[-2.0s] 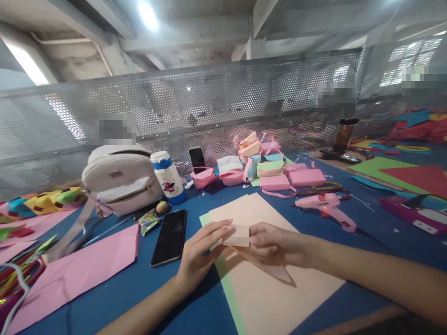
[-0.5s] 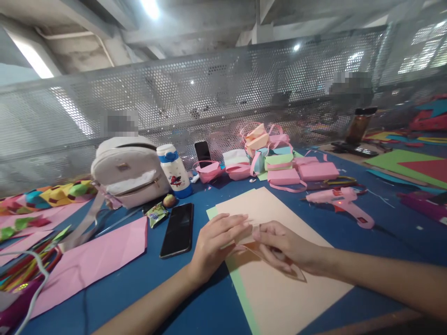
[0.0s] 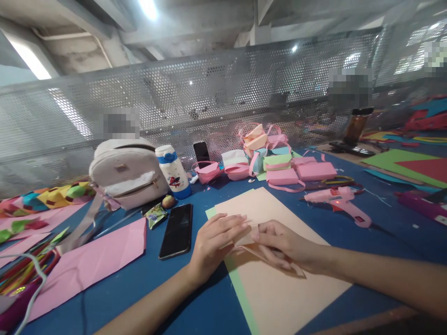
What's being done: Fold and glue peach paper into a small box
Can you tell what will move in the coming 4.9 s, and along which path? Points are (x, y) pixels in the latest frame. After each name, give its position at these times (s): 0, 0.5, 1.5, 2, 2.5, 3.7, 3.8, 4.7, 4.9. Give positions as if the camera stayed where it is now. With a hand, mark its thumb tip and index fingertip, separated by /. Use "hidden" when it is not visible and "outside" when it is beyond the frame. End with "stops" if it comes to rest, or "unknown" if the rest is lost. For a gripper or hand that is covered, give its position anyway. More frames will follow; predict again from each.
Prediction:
folded peach paper box: (247, 236) (243, 232) (231, 226) (224, 211) stops
left hand: (246, 249)/(250, 226) (242, 238)/(245, 218) (241, 242)/(234, 242) (240, 231)/(235, 241) (240, 234)/(227, 248) (241, 235)/(231, 248) (241, 235)/(230, 248) (241, 233)/(224, 245) (238, 232)/(226, 249)
right hand: (247, 235)/(267, 261) (253, 244)/(258, 247) (229, 214)/(221, 215) (237, 226)/(243, 224) (237, 231)/(244, 229) (237, 230)/(246, 229) (237, 233)/(247, 230) (238, 235)/(245, 232) (239, 232)/(245, 231)

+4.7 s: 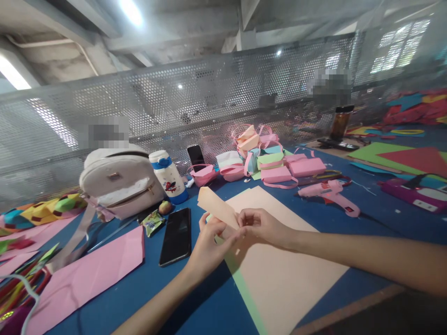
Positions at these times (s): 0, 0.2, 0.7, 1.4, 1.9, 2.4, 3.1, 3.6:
left hand: (240, 231)/(224, 245) (237, 231)/(227, 249) (230, 219)/(234, 238) (236, 225)/(241, 228) (233, 224)/(240, 227) (220, 214)/(223, 213) (219, 210)/(191, 183) (208, 206)/(188, 183)
right hand: (238, 234)/(244, 230) (239, 230)/(245, 229) (237, 227)/(237, 222) (241, 220)/(238, 221) (240, 220)/(245, 225) (241, 215)/(248, 219) (240, 216)/(248, 222) (243, 207)/(248, 211)

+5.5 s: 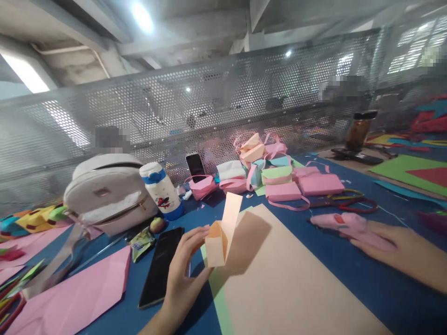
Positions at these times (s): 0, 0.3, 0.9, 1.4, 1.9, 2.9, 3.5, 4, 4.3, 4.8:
folded peach paper box: (219, 240) (219, 239) (218, 237) (221, 239) (219, 238) (216, 236) (213, 235) stops
pink hot glue gun: hidden hidden (268, 230) (269, 231) (267, 230) (265, 234) (263, 237) (261, 240) stops
left hand: (211, 257)/(210, 235) (212, 254)/(210, 233) (212, 252)/(209, 232) (214, 255)/(211, 232) (213, 253)/(210, 231) (212, 250)/(207, 229) (208, 247)/(203, 227) stops

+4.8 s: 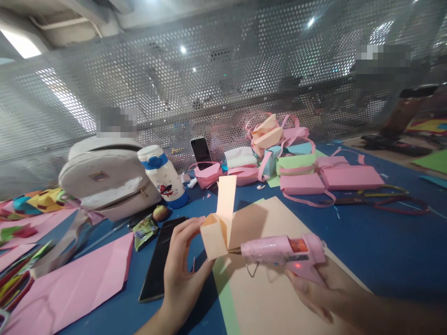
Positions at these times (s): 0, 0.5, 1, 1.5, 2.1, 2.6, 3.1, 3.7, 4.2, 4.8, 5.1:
folded peach paper box: (217, 231) (219, 233) (219, 234) (222, 235) (227, 241) (229, 243) (225, 240) (223, 237) (221, 235) (223, 237) (227, 241)
pink hot glue gun: (290, 252) (292, 250) (293, 247) (295, 246) (298, 247) (301, 245) (298, 246) (295, 249) (294, 253) (295, 250) (300, 247)
left hand: (212, 247)/(204, 224) (213, 248)/(206, 225) (213, 249)/(206, 225) (214, 251)/(208, 227) (217, 254)/(214, 230) (218, 257)/(216, 232) (216, 254)/(213, 230) (215, 251)/(211, 228) (213, 250)/(208, 227) (215, 253)/(211, 229) (218, 256)/(214, 230)
right hand: (285, 278)/(288, 290) (287, 274)/(282, 284) (285, 269)/(281, 281) (287, 269)/(287, 281) (293, 272)/(292, 287) (296, 271)/(297, 285) (293, 272)/(295, 286) (289, 275)/(283, 282) (287, 277)/(282, 284) (291, 280)/(287, 288) (296, 274)/(291, 286)

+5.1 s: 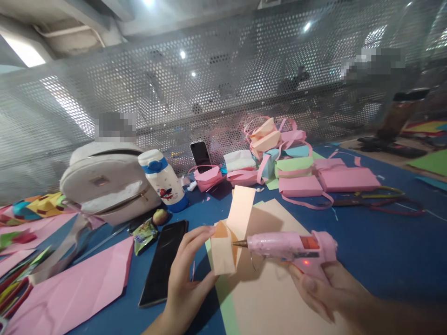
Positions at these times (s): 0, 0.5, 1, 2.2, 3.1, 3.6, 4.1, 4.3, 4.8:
folded peach paper box: (226, 244) (229, 245) (228, 246) (216, 241) (219, 253) (225, 253) (226, 261) (232, 268) (239, 281)
pink hot glue gun: (298, 248) (303, 245) (301, 244) (303, 290) (414, 238) (412, 243) (425, 251) stops
left hand: (218, 259)/(214, 233) (218, 263)/(215, 236) (217, 262)/(214, 236) (212, 255)/(202, 232) (215, 271)/(205, 248) (218, 268)/(210, 243) (221, 278)/(212, 252) (225, 286)/(219, 260) (223, 291)/(223, 264)
right hand: (294, 276)/(290, 288) (300, 271)/(308, 293) (296, 270)/(306, 294) (293, 305)/(279, 288) (398, 243)/(397, 260) (407, 254)/(385, 240) outside outside/(301, 324) (269, 277)/(265, 279)

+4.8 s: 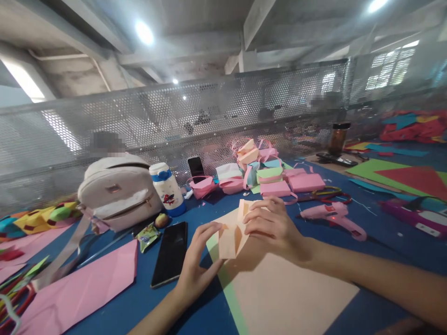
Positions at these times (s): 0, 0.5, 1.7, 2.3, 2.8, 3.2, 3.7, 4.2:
folded peach paper box: (232, 237) (238, 245) (235, 254) (234, 254) (234, 254) (234, 256) stops
left hand: (222, 251)/(222, 227) (230, 261)/(235, 241) (240, 240)/(237, 248) (240, 238)/(238, 247) (243, 239)/(239, 248) (243, 243)/(238, 252) (240, 252)/(234, 256) (237, 245)/(237, 242)
right hand: (249, 229)/(247, 234) (250, 236)/(250, 239) (247, 242)/(247, 245) (245, 240)/(246, 243) (245, 241)/(246, 244) stops

